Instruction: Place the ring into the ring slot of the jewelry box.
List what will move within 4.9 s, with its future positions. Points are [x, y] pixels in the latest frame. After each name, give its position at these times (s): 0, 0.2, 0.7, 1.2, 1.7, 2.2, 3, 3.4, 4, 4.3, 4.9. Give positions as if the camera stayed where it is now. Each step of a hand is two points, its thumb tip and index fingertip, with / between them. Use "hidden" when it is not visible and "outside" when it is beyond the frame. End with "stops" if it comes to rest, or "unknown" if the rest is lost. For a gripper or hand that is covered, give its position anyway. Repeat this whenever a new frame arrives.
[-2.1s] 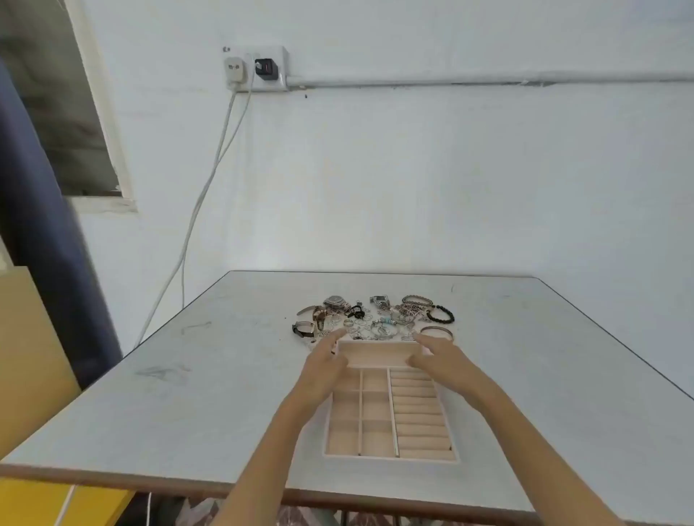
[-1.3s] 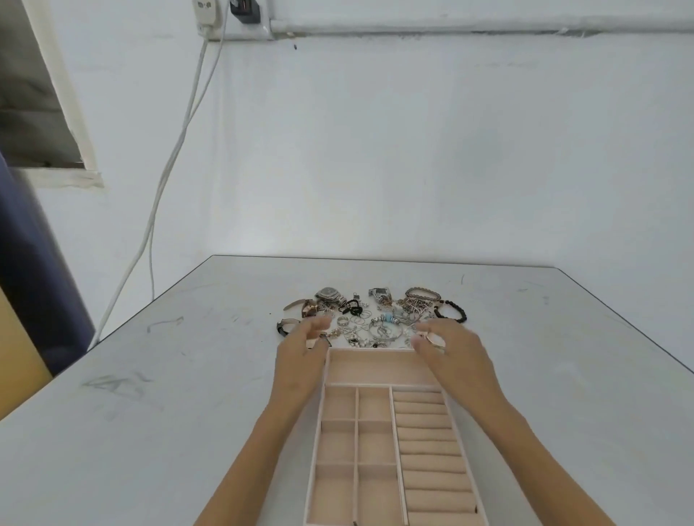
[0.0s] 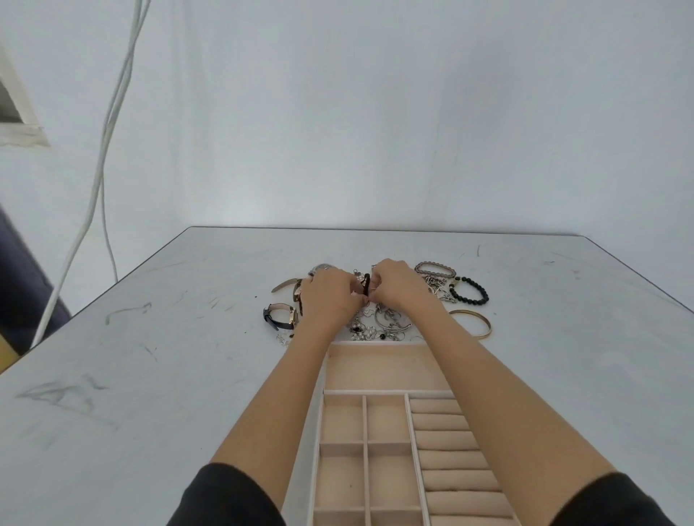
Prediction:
thin gold ring: hidden [380, 288] [387, 285] [400, 295] [451, 378] [456, 411] stops
thin gold ring: hidden [359, 290] [360, 293] [359, 287] [403, 355] [397, 363] [405, 370] [406, 371] [416, 379] stops
left hand: [365, 292]/[362, 287] [353, 286]/[356, 286] [355, 290]/[359, 290] [363, 283]/[365, 286] [413, 367]/[417, 363] [416, 381]/[417, 371] [422, 391]/[427, 384] [423, 395]/[425, 383] [437, 407]/[432, 395] [442, 413]/[435, 397] [432, 404]/[433, 393]
right hand: [376, 294]/[374, 292] [380, 294]/[379, 290] [386, 285]/[387, 281] [396, 301]/[403, 292] [444, 374]/[450, 367] [447, 405]/[455, 403] [454, 398]/[457, 401] [453, 400]/[457, 399] [455, 386]/[458, 396] stops

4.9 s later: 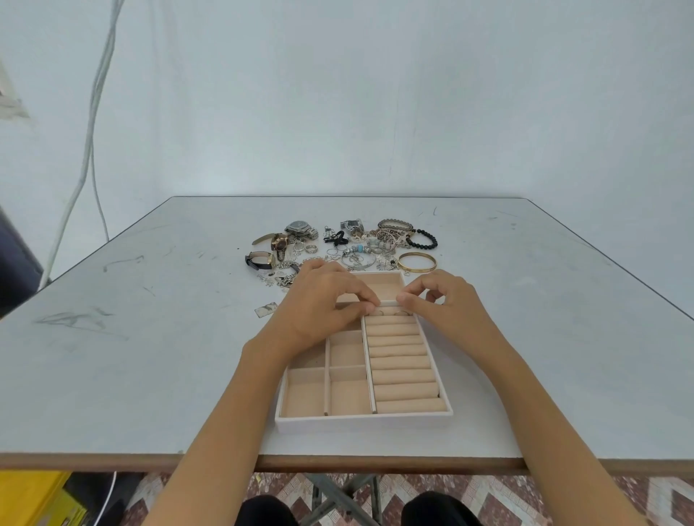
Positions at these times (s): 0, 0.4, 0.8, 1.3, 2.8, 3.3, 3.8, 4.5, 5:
slim metal ring: hidden hidden hidden hidden hidden hidden [347, 243] [380, 267] [400, 314]
slim metal ring: hidden hidden hidden hidden hidden hidden [338, 251] [368, 266] [371, 290]
left hand: [378, 303]/[381, 299] [378, 302]/[380, 298] [377, 302]/[380, 300] [377, 301]/[381, 299] [328, 249]/[325, 243] [339, 245]/[331, 239] [339, 244]/[325, 243] [370, 263]/[364, 259] [371, 285]/[374, 279]
right hand: [398, 295]/[401, 302] [398, 296]/[400, 301] [397, 297]/[400, 302] [398, 300]/[398, 303] [348, 241]/[354, 230] [356, 241]/[349, 238] [355, 241]/[347, 241] [377, 265]/[387, 259] [393, 310]/[401, 304]

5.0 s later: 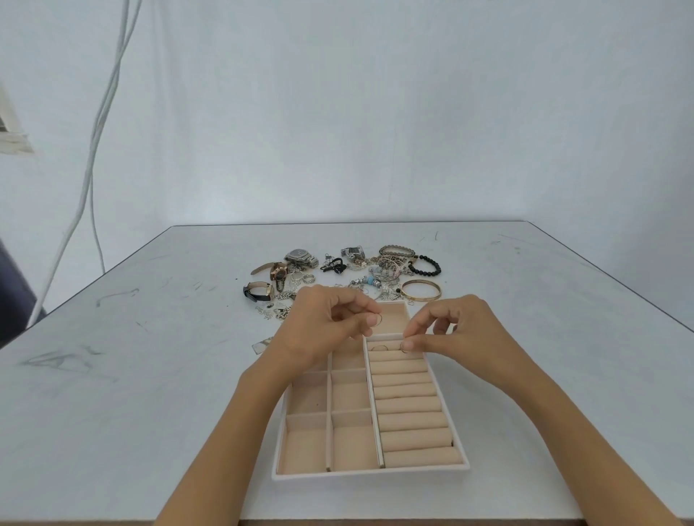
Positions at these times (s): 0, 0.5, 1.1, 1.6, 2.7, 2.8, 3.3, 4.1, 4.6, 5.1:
slim metal ring: [374, 323] [374, 323] [376, 327] [378, 330] [385, 348] [385, 349] [386, 357] stops
left hand: [375, 319]/[377, 311] [373, 319]/[377, 311] [377, 322]/[381, 315] [379, 327]/[382, 318] [388, 345]/[390, 337] [388, 347]/[390, 338] [388, 355]/[393, 347] [393, 354]/[394, 344] [391, 354]/[394, 342] [385, 334]/[385, 333]
right hand: [399, 346]/[407, 339] [402, 354]/[407, 352] [401, 349]/[404, 346] [399, 354]/[403, 349] [428, 336]/[429, 309] stops

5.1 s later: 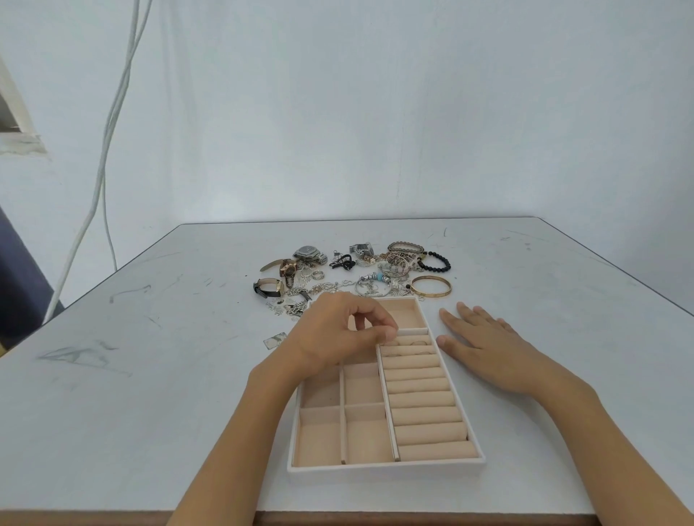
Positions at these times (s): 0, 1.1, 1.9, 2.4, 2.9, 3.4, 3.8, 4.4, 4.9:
left hand: [397, 329]/[396, 328] [329, 270]/[336, 269] [352, 275]/[353, 273] [358, 269]/[360, 270] [361, 269]/[358, 266] [367, 276]/[371, 270] [367, 273]/[371, 268] [368, 275]/[366, 266] [366, 258]/[356, 255]
right hand: [438, 334]/[440, 305] [391, 279]/[385, 276] [382, 279]/[376, 281] [385, 270]/[382, 273] [393, 270]/[383, 269] [384, 274]/[378, 268] [383, 276]/[374, 274] [382, 275]/[374, 274] [389, 266]/[380, 261]

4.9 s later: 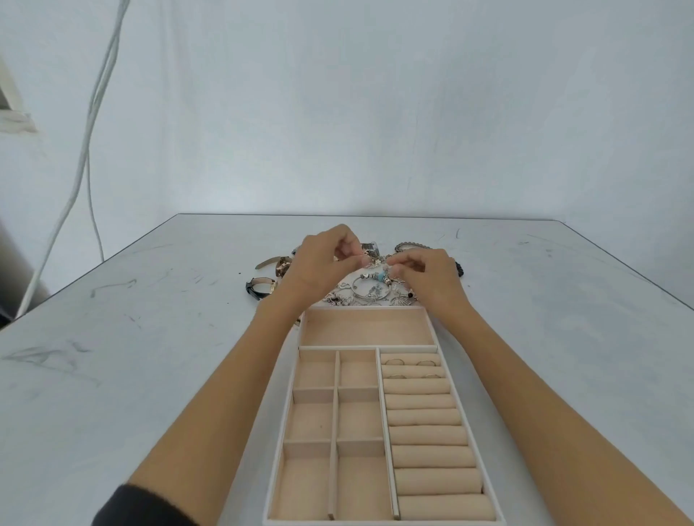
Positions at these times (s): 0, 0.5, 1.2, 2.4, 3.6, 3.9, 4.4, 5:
small thin ring: [388, 265] [409, 275] [434, 379] [437, 395] stops
thin wire ring: [367, 261] [359, 290] [366, 307] [365, 314] [372, 322] [387, 338] [402, 375] [399, 378]
left hand: [370, 261]/[359, 258] [361, 289]/[361, 286] [366, 306]/[367, 309] [370, 311]/[373, 312] [377, 321]/[377, 323] [396, 343]/[394, 340] [413, 384]/[412, 374] [410, 375]/[412, 373]
right hand: [396, 270]/[386, 264] [419, 277]/[408, 272] [434, 372]/[427, 375] [439, 364]/[430, 359] [429, 373]/[432, 367] [486, 387]/[481, 342] [482, 392]/[465, 350] [483, 393]/[466, 350]

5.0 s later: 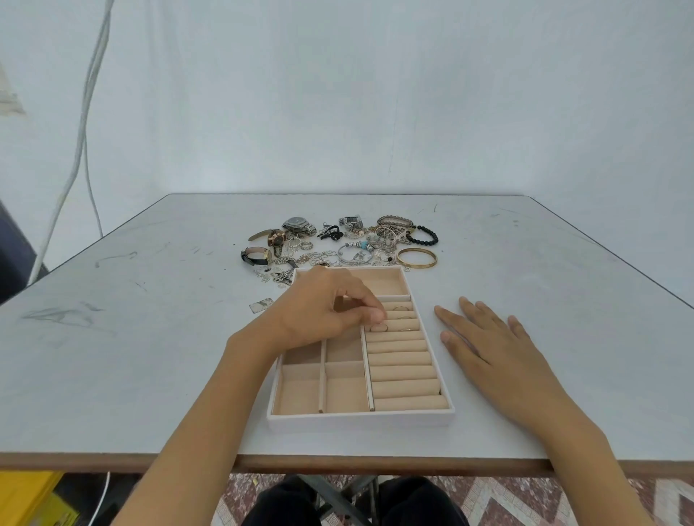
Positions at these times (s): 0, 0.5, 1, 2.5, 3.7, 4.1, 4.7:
small silver ring: hidden hidden hidden hidden [365, 256] [369, 247] [369, 231]
left hand: [386, 314]/[387, 314] [388, 322]/[385, 314] [386, 321]/[381, 311] [289, 258]/[302, 255] [330, 255]/[339, 252] [349, 248]/[352, 253] [342, 255]/[340, 254]
right hand: [447, 329]/[435, 299] [447, 329]/[433, 299] [446, 330]/[433, 300] [364, 256]/[356, 256] [366, 261]/[367, 253] [368, 249]/[371, 244] [376, 236]/[372, 230]

